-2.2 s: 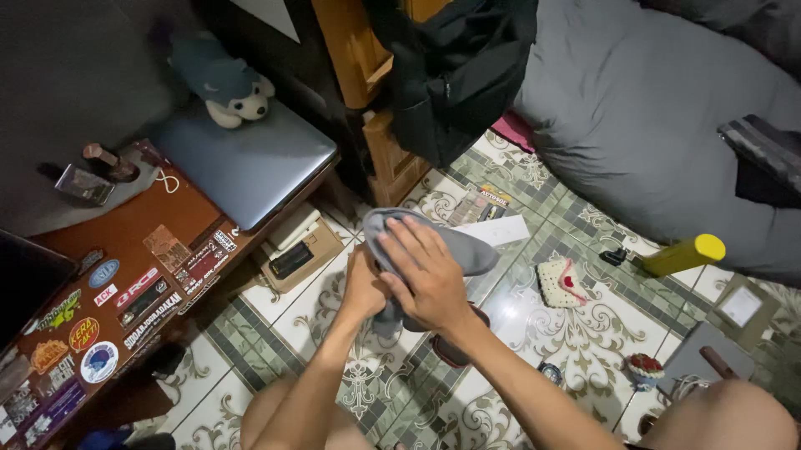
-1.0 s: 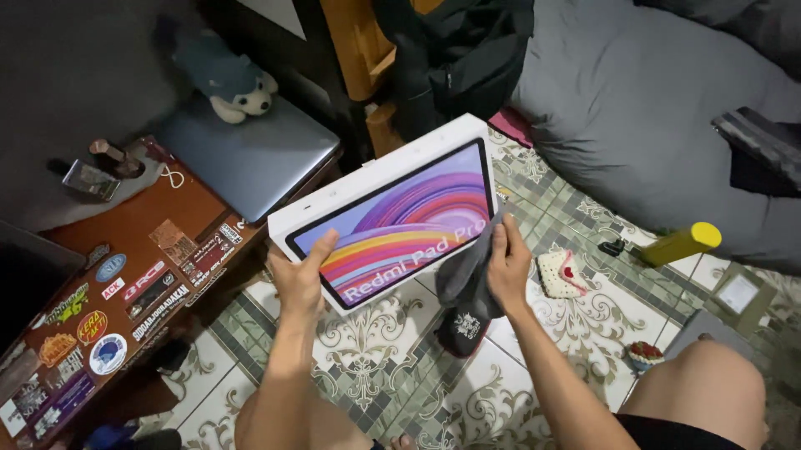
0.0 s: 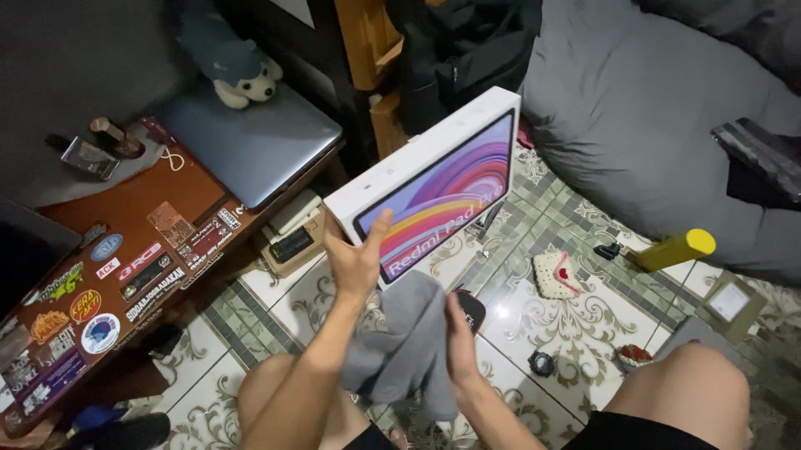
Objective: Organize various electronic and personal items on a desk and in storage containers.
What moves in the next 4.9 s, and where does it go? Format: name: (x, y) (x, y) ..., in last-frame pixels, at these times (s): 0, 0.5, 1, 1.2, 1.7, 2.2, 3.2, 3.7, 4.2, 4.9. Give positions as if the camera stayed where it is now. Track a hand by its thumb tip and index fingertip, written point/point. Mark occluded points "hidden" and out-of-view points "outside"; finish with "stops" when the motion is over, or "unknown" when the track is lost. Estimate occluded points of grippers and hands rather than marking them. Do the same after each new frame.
Redmi Pad Pro tablet box: (432, 188) (482, 200) (447, 227) (453, 220) (534, 202) (519, 207) (495, 203) (490, 219) (461, 240) (396, 215)
gray cleaning cloth: (403, 344) (441, 268) (509, 230) (530, 235) (580, 243) (539, 250) (500, 233) (498, 241) (510, 263) (459, 353)
left hand: (387, 214)/(365, 197) (388, 217)/(397, 221) (369, 221)/(389, 219) (370, 223)/(382, 218) (471, 274)/(444, 206) (498, 257)/(482, 217) (463, 258)/(452, 225) (466, 256)/(459, 214) (431, 219)/(419, 204) (317, 200)/(330, 192)
right hand: (453, 296)/(419, 293) (401, 283)/(411, 239) (489, 199)/(511, 166) (552, 180)/(558, 158) (611, 183)/(601, 180) (597, 209)/(579, 200) (484, 236)/(480, 237) (517, 201)/(518, 182) (528, 218)/(532, 206) (468, 317)/(469, 314)

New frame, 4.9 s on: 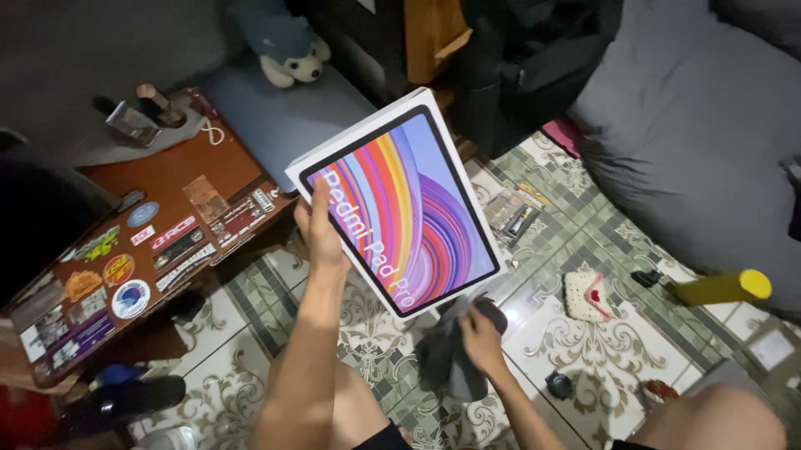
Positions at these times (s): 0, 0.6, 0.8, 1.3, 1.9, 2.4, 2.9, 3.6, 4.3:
Redmi Pad Pro tablet box: (398, 206) (342, 211) (286, 235) hidden outside hidden outside outside outside
gray cleaning cloth: (451, 350) (343, 308) stops
left hand: (317, 183)/(333, 175) (238, 200)/(269, 188) (163, 221)/(200, 197) outside outside outside outside outside outside
right hand: (463, 317)/(465, 313) (452, 240)/(441, 204) (358, 222)/(355, 179) unknown

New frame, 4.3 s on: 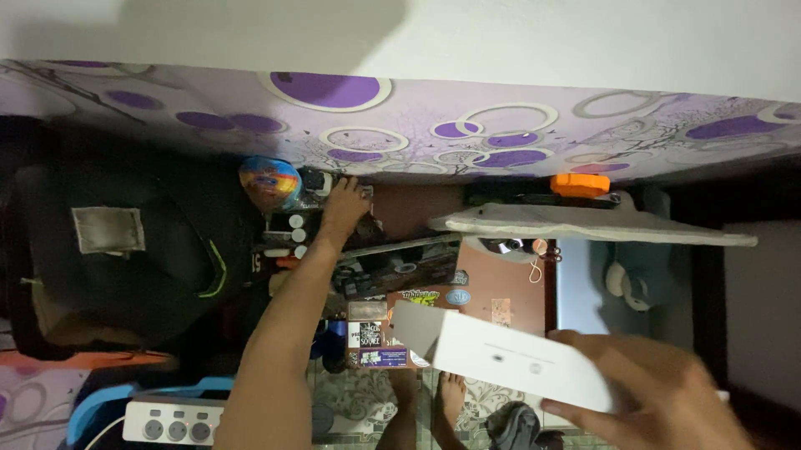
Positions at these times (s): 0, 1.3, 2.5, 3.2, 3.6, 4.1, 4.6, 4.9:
Redmi Pad Pro tablet box: (519, 359) (424, 165) (416, 172) (420, 169) (423, 177) stops
black comb: hidden hidden hidden hidden (327, 209) (373, 187) (437, 180) (444, 179)
small white and lilac bottle: hidden hidden hidden (320, 228) (328, 222) (342, 212) (353, 181) (355, 170)
left hand: (348, 212)/(360, 202) (346, 232)/(357, 211) (322, 247)/(319, 220) (323, 240)/(317, 214) (331, 233)/(327, 205) (345, 219)/(335, 192) (361, 186)/(353, 169) (358, 182)/(352, 155)
right hand: (562, 403)/(562, 344) (440, 199)/(459, 140) (401, 180)/(401, 179) (410, 174)/(409, 173) (369, 226)/(349, 193) (415, 190)/(408, 177) (470, 182)/(469, 170) (476, 184)/(477, 171)

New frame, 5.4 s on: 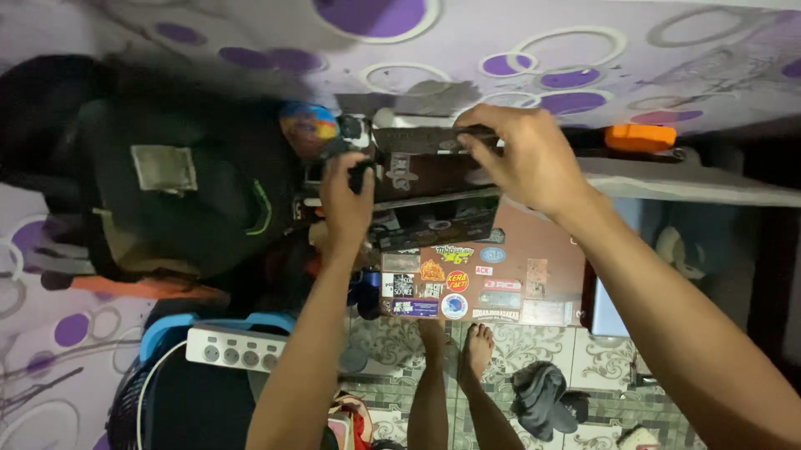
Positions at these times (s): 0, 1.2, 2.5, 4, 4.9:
black-screen tablet in a case: (436, 221) (436, 221) (436, 221) (442, 231) (518, 261)
black comb: (428, 139) (404, 154) hidden hidden hidden
small round black container: (360, 175) (352, 197) (384, 191) stops
left hand: (368, 171)/(357, 155) (358, 193)/(353, 181) (388, 318)/(389, 310) (412, 252)/(378, 233) (501, 288)/(493, 280)
right hand: (461, 140)/(461, 121) (426, 159)/(419, 153) (411, 174)/(417, 167) (490, 253)/(505, 204) (582, 299)/(577, 279)

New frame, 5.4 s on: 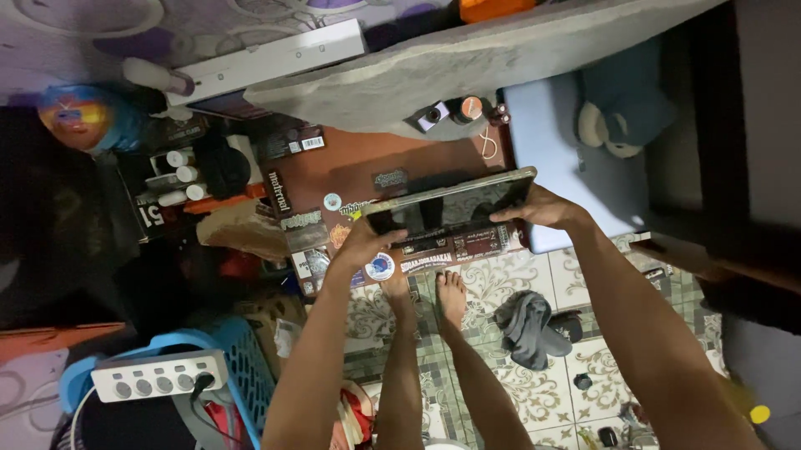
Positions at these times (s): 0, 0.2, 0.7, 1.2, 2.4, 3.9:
black-screen tablet in a case: (451, 207) (447, 206) (512, 218) stops
small pot of red crochet flowers: hidden hidden hidden (601, 374) (601, 374) outside
left hand: (405, 235)/(398, 226) (403, 236)/(394, 236) (387, 261)/(374, 232) (461, 316)/(456, 301) outside (765, 428)/(766, 426)
right hand: (492, 223)/(490, 195) (492, 223)/(497, 178) (547, 225)/(549, 205) (541, 353)/(531, 339) outside outside

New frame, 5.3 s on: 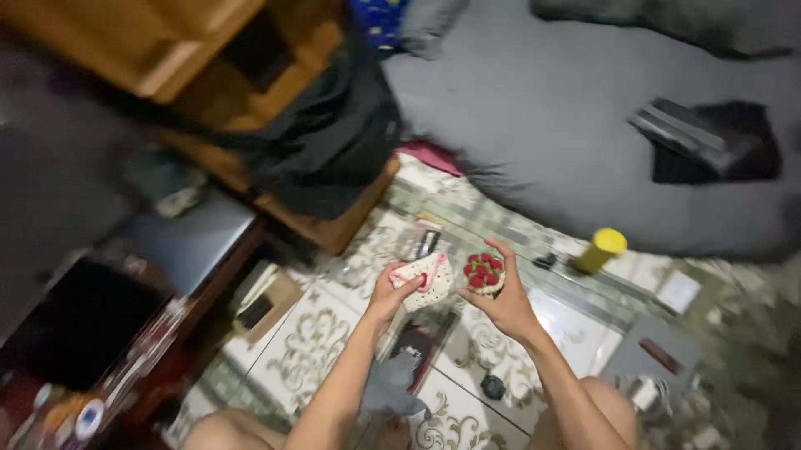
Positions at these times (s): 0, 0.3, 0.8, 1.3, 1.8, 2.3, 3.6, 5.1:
gray cleaning cloth: (390, 390) (390, 390) (390, 390) (390, 390) (390, 390) (374, 393) (292, 343) (236, 402)
white crochet envelope pouch with red heart: (422, 280) (339, 306) (192, 318) (164, 301) (77, 345) stops
small pot of red crochet flowers: (483, 271) (385, 295) (261, 316) (202, 319) (211, 333) (179, 354) (197, 360) (201, 353)
left hand: (419, 279)/(411, 268) (344, 309)/(334, 288) (210, 301)/(198, 290) (199, 281)/(181, 271) (230, 347)/(215, 310) (207, 365)/(173, 336) (223, 371)/(208, 347) (228, 366)/(212, 338)
right hand: (460, 292)/(484, 243) (383, 321)/(378, 269) (260, 334)/(262, 296) (205, 336)/(206, 297) (214, 357)/(216, 315) (338, 382)/(356, 360) (275, 340)/(281, 332) (206, 375)/(194, 340)

